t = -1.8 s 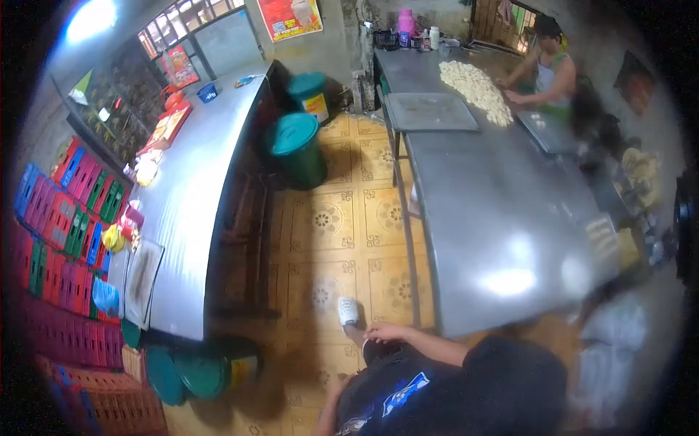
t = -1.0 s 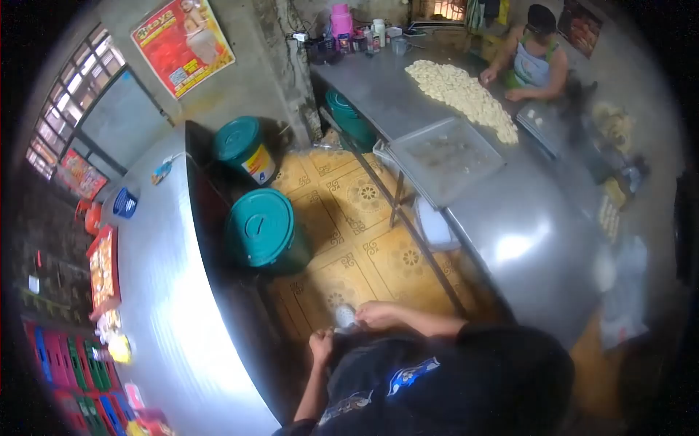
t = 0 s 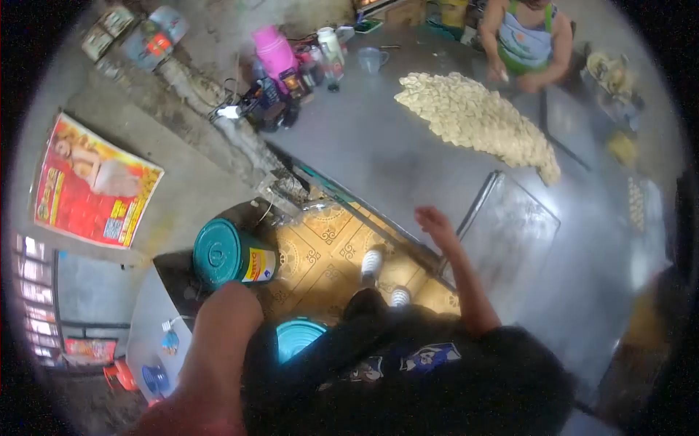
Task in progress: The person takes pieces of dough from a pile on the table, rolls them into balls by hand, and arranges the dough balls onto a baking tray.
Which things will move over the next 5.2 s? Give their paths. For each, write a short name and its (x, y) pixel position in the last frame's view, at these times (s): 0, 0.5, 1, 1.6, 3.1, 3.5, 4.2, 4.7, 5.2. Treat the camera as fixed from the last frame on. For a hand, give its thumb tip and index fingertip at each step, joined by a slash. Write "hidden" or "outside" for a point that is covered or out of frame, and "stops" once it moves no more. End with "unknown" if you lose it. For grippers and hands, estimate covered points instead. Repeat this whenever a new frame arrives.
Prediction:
dough ball: hidden hidden hidden hidden hidden hidden hidden (382, 165) (507, 188)
dough ball: hidden hidden hidden hidden hidden hidden hidden (428, 197) (521, 207)
right hand: (423, 216)/(420, 208) (436, 183)/(436, 184) (418, 197)/(431, 184) (421, 193)/(433, 181) (432, 202)/(433, 196) (427, 207)/(429, 195) (437, 214)/(439, 203) (429, 199)/(430, 193) (521, 210)/(526, 203)

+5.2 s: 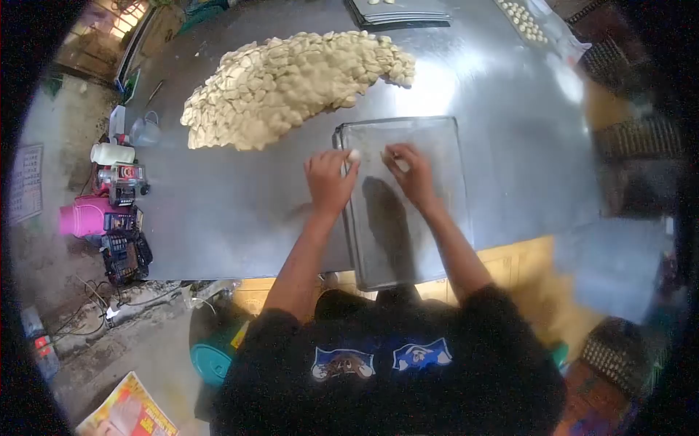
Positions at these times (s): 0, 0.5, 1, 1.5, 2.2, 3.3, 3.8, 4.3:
dough ball: (354, 156) (373, 152) stops
left hand: (359, 164)/(351, 152) (328, 181)/(328, 195) (341, 169)/(337, 184) (358, 153)/(348, 149) (308, 178)/(304, 178) (247, 196)/(238, 195) (228, 217)/(212, 211) (245, 243)/(240, 238)
right hand: (391, 161)/(390, 149) (479, 198)/(475, 201) (467, 206)/(464, 210) (390, 156)/(394, 141) (473, 174)/(473, 180) (253, 165)/(252, 173) (304, 195)/(305, 192) (306, 216)/(302, 200)

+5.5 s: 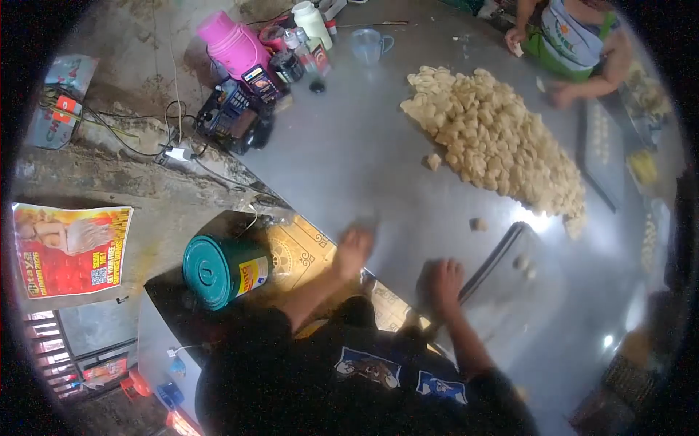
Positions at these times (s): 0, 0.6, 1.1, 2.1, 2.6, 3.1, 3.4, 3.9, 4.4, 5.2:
dough ball: hidden (426, 227) (521, 275) (515, 279) stops
dough ball: hidden (458, 263) (515, 277) (523, 284) stops
dough ball: (434, 161) (434, 161) (434, 161) (434, 161) hidden hidden hidden hidden hidden (524, 295)
dough ball: (477, 225) (477, 225) (477, 225) (477, 225) hidden hidden hidden hidden hidden (522, 297)
left hand: (369, 243)/(371, 232) (434, 241)/(438, 227) (528, 275)/(531, 269) (495, 209)/(493, 203) (374, 209)/(371, 202) (352, 209)/(351, 201) (367, 212)/(367, 204) (369, 236)/(368, 235) (400, 232)/(398, 224) (518, 300)/(525, 292)
right hand: (437, 272)/(441, 258) (462, 277)/(467, 264) (530, 281)/(535, 279) (532, 290)/(537, 284) (472, 238)/(474, 234) (450, 248)/(456, 237) (447, 240)/(449, 226) (443, 263)/(447, 249) (413, 258)/(416, 245) (516, 307)/(529, 301)

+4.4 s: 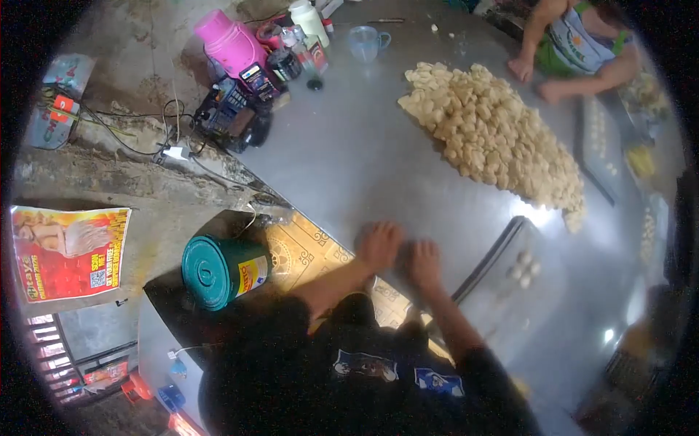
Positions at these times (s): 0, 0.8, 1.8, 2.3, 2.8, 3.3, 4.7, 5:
dough ball: hidden (525, 288) (507, 285) stops
dough ball: hidden hidden hidden hidden hidden hidden (472, 270) (500, 299)
dough ball: hidden hidden hidden hidden hidden hidden (493, 296) (505, 305)
left hand: (400, 228)/(398, 220) (520, 293)/(526, 286) (511, 131)/(510, 121) (416, 246)/(410, 239) (382, 201)/(381, 190) (399, 190)/(400, 183) (471, 274)/(474, 264) (498, 308)/(502, 300)
right hand: (414, 253)/(417, 241) (518, 300)/(531, 294) (526, 302)/(529, 300) (499, 119)/(505, 114) (451, 228)/(458, 213) (431, 217)/(431, 202) (492, 303)/(502, 294) (502, 318)/(511, 311)

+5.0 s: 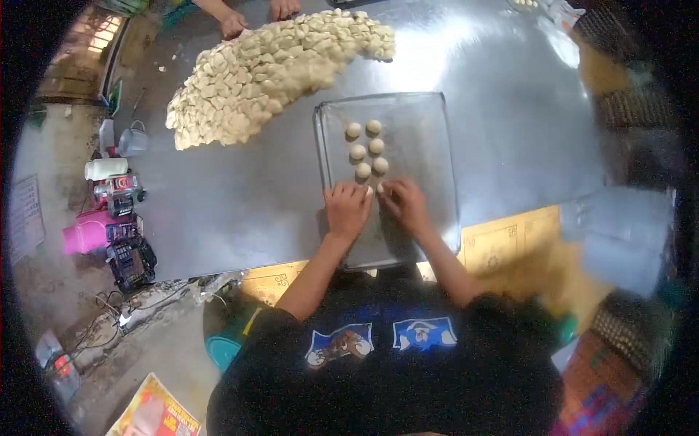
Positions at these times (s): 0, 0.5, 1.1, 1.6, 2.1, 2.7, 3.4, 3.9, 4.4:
left hand: (373, 200)/(367, 191) (362, 170)/(357, 163) (270, 55)/(264, 54) (236, 196)/(241, 202) (231, 246)/(233, 249) (237, 52)/(236, 56) (204, 226)/(202, 225) (234, 237)/(232, 233) (246, 235)/(244, 231)
right hand: (390, 202)/(390, 189) (394, 170)/(396, 161) (406, 198)/(409, 196) (283, 99)/(288, 92) (236, 69)/(241, 69) (374, 229)/(378, 233) (291, 168)/(286, 158) (304, 194)/(297, 178) (297, 208)/(285, 197)

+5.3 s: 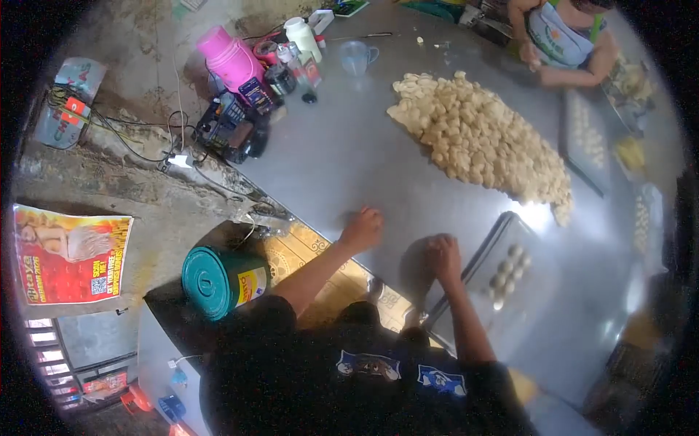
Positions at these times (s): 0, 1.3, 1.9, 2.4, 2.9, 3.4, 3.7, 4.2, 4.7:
left hand: (388, 229)/(386, 218) (496, 307)/(498, 299) (515, 275)/(516, 266) (514, 273)/(516, 265) (506, 288)/(508, 279) (508, 277)/(507, 267) (523, 253)/(523, 246) (515, 270)/(516, 260) (509, 282)/(512, 275)
right hand: (435, 250)/(437, 238) (495, 313)/(502, 306) (516, 284)/(524, 275) (518, 284)/(527, 274) (509, 298)/(516, 289) (512, 290)/(517, 286) (527, 260)/(532, 253) (517, 273)/(521, 266) (509, 291)/(515, 281)

